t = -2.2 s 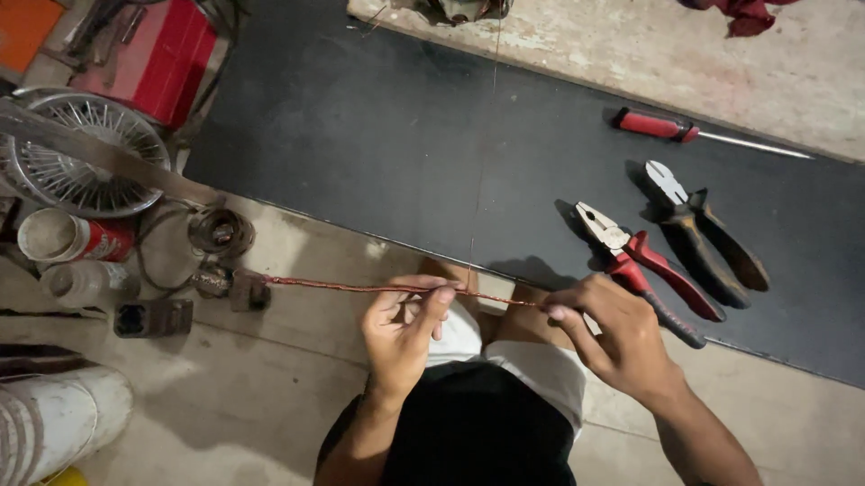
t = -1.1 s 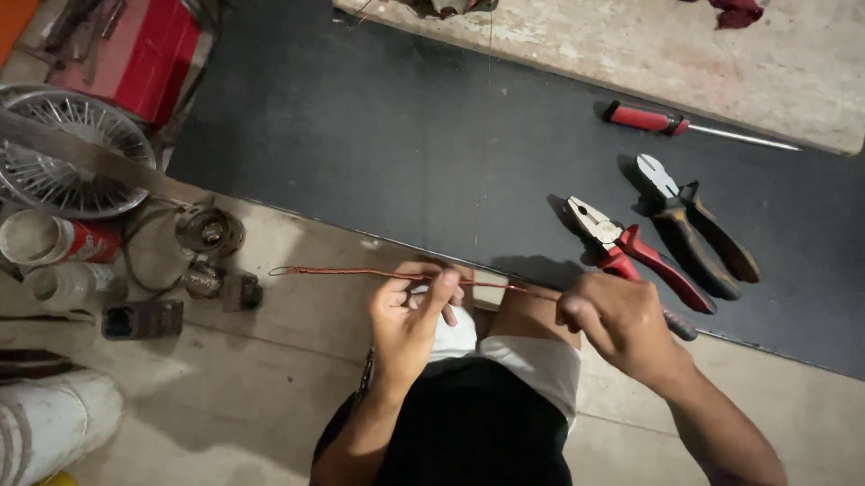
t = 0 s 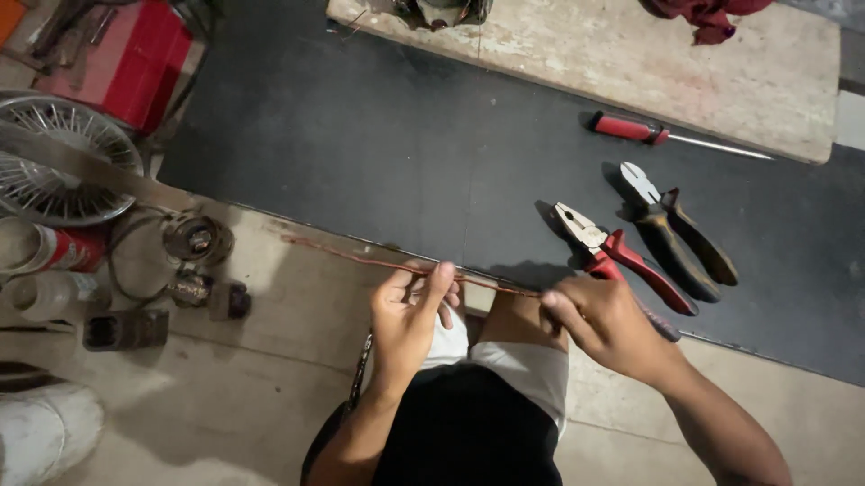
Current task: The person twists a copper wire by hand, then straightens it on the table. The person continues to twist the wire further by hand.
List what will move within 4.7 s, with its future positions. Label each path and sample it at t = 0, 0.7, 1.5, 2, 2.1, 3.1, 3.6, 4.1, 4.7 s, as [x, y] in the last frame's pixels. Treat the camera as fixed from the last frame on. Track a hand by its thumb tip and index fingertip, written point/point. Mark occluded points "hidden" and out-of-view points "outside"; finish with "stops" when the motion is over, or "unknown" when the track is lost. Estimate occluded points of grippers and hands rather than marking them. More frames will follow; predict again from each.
twisted copper wire bundle: [422, 271] [413, 269] [409, 267] [421, 252] [423, 257] [417, 249] [422, 243] [432, 223] [426, 214]
left hand: [447, 267]/[450, 270] [443, 261]/[443, 274] [444, 254]/[447, 271] [450, 248]/[453, 270] [451, 249]/[453, 272] [455, 242]/[461, 252] [448, 241]/[453, 256] [460, 252]/[464, 246] [448, 248]/[467, 248]
right hand: [536, 300]/[550, 327] [537, 293]/[535, 286] [538, 289]/[540, 271] [543, 271]/[581, 313] [542, 269]/[573, 312] [548, 277]/[551, 267] [548, 267]/[566, 312] [533, 303]/[545, 329] [479, 313]/[490, 325]

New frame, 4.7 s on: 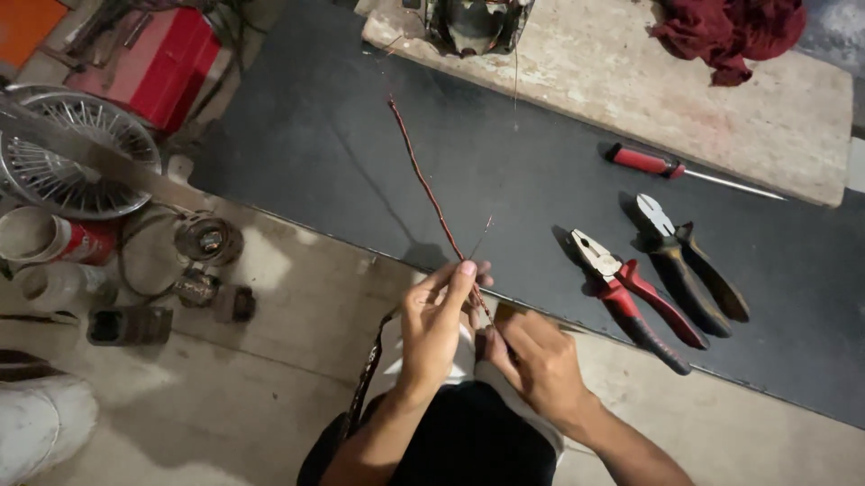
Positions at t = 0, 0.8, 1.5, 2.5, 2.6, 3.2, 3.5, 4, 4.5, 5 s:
twisted copper wire bundle: [447, 234] [431, 248] [431, 261] [439, 242] [443, 244] [436, 247] [437, 244] [434, 242] [445, 231] [449, 229]
left hand: [467, 268]/[485, 269] [457, 258]/[466, 263] [460, 260]/[462, 266] [469, 245]/[470, 254] [472, 244]/[472, 255] [465, 241]/[465, 256] [468, 236]/[468, 252] [470, 233]/[468, 252] [469, 231]/[475, 242] [473, 235]/[474, 238]
right hand: [494, 333]/[503, 346] [535, 323]/[543, 310] [560, 285]/[571, 310] [554, 277]/[569, 329] [553, 269]/[577, 316] [553, 288]/[570, 300] [555, 267]/[586, 311] [562, 284]/[566, 284] [561, 252]/[593, 302] [560, 283]/[564, 275]

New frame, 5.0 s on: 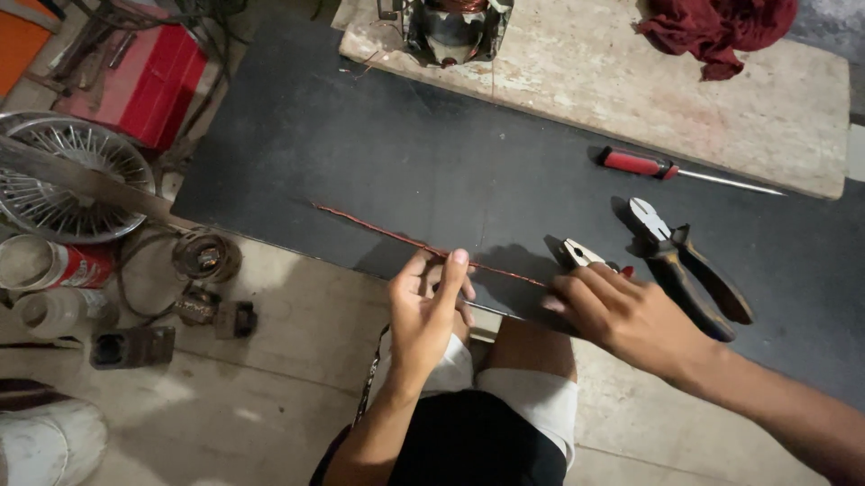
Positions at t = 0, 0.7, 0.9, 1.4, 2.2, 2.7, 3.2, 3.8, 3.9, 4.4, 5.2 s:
twisted copper wire bundle: [435, 251] [421, 261] [423, 255] [429, 254] [420, 248] [419, 245] [425, 238] [427, 236] [425, 230] [425, 230] [432, 222]
left hand: [460, 257]/[462, 258] [455, 252]/[459, 264] [453, 249]/[456, 261] [450, 244]/[460, 260] [447, 232]/[456, 268] [446, 227]/[454, 280] [446, 223]/[452, 283] [450, 218]/[457, 279] [451, 215]/[458, 277] [453, 211]/[455, 276] [455, 208]/[463, 269]
right hand: [552, 302]/[556, 293] [555, 285]/[554, 277] [557, 286]/[561, 283] [552, 257]/[565, 288] [548, 250]/[594, 301] [546, 272]/[553, 269] [543, 244]/[580, 297] [548, 246]/[575, 303] [548, 244]/[585, 298] [547, 274]/[567, 264] [563, 266]/[567, 256]

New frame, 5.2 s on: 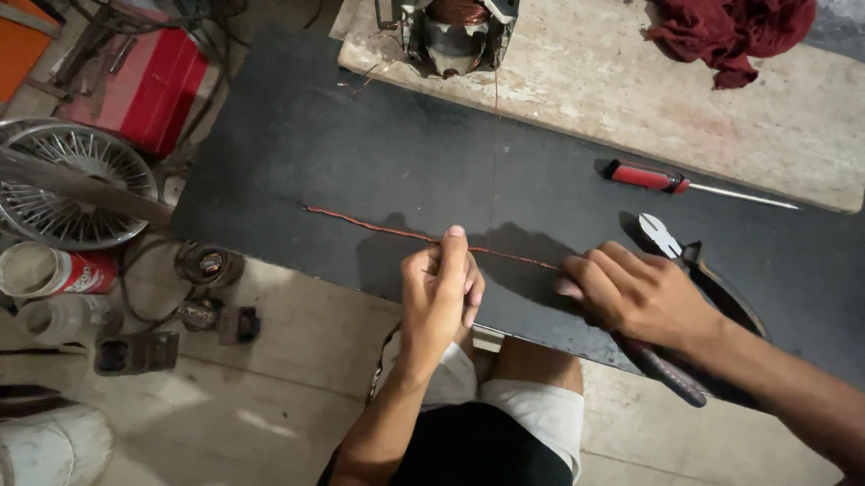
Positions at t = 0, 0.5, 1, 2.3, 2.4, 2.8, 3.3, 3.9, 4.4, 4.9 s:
twisted copper wire bundle: [432, 239] [442, 227] [445, 216] [390, 166] [397, 173] [431, 166] [392, 153] [483, 129] [471, 93] [476, 198]
left hand: [457, 226]/[465, 289] [462, 222]/[475, 273] [475, 233]/[499, 254] [431, 194]/[443, 185] [435, 202]/[446, 192] [467, 189]/[475, 180] [438, 189]/[450, 179] [435, 153]/[458, 151] [395, 110]/[421, 84] [421, 186]/[436, 181]
right hand: [568, 284]/[573, 273] [561, 260]/[585, 322] [535, 298]/[558, 317] [465, 43]/[466, 69] [457, 50]/[453, 70] [484, 52]/[487, 84] [461, 97]/[455, 121] [575, 130]/[575, 143] [612, 88]/[609, 97] outside

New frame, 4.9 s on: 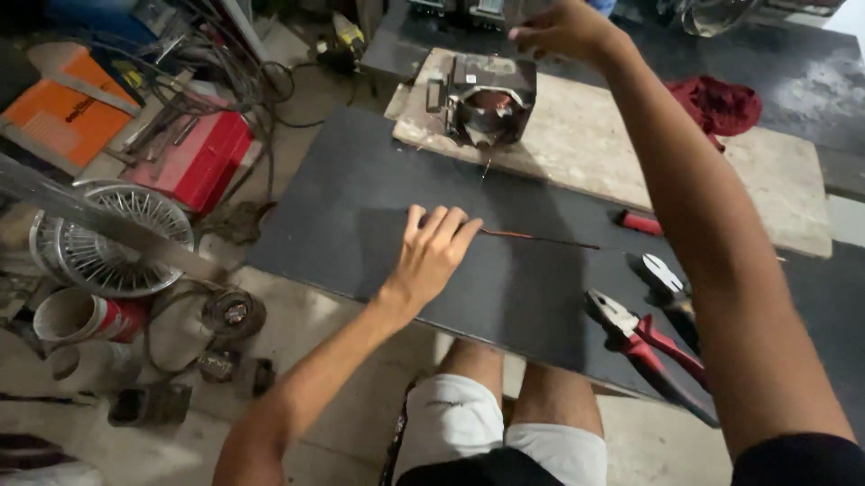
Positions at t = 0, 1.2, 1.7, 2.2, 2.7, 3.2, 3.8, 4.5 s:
twisted copper wire bundle: [511, 235] [517, 203] [517, 262] [509, 308] [537, 291] [514, 291] [528, 275] outside
left hand: [465, 225]/[477, 222] [473, 196]/[471, 199] [472, 247]/[471, 255] [459, 292]/[456, 297] [483, 287]/[485, 293] [458, 281]/[466, 287] [475, 263]/[477, 271] [524, 480]/[523, 482]
right hand: [514, 37]/[521, 45] [498, 47]/[500, 55] [475, 53]/[473, 54] unknown

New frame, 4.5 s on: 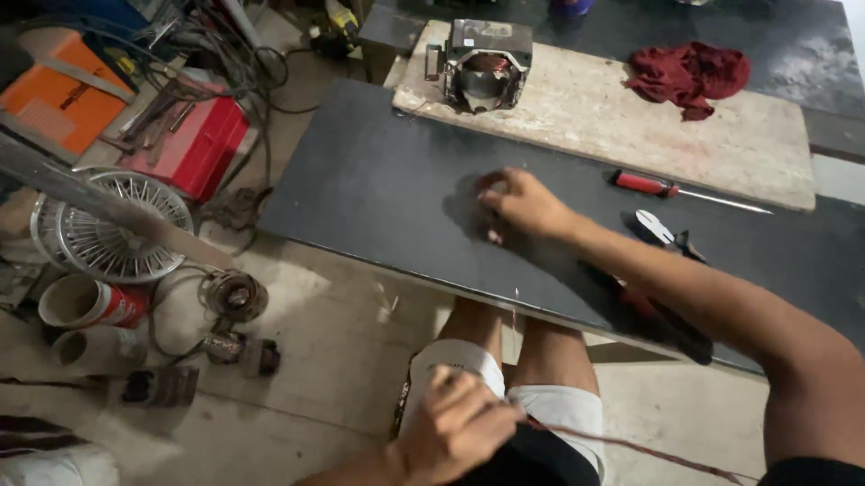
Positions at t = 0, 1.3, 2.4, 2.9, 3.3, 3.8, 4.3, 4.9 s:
twisted copper wire bundle: [595, 437] [539, 389] [555, 439] [541, 432] [540, 431] [539, 439] outside outside
left hand: [520, 404]/[520, 408] [468, 389]/[463, 390] [475, 408]/[476, 412] [466, 404]/[465, 406] [452, 400]/[451, 404] [460, 425]/[456, 416] outside outside
right hand: [480, 195]/[476, 190] [494, 104]/[486, 93] [456, 117]/[471, 92] [451, 117]/[451, 92] [476, 186]/[459, 127] [614, 316]/[606, 246] outside outside

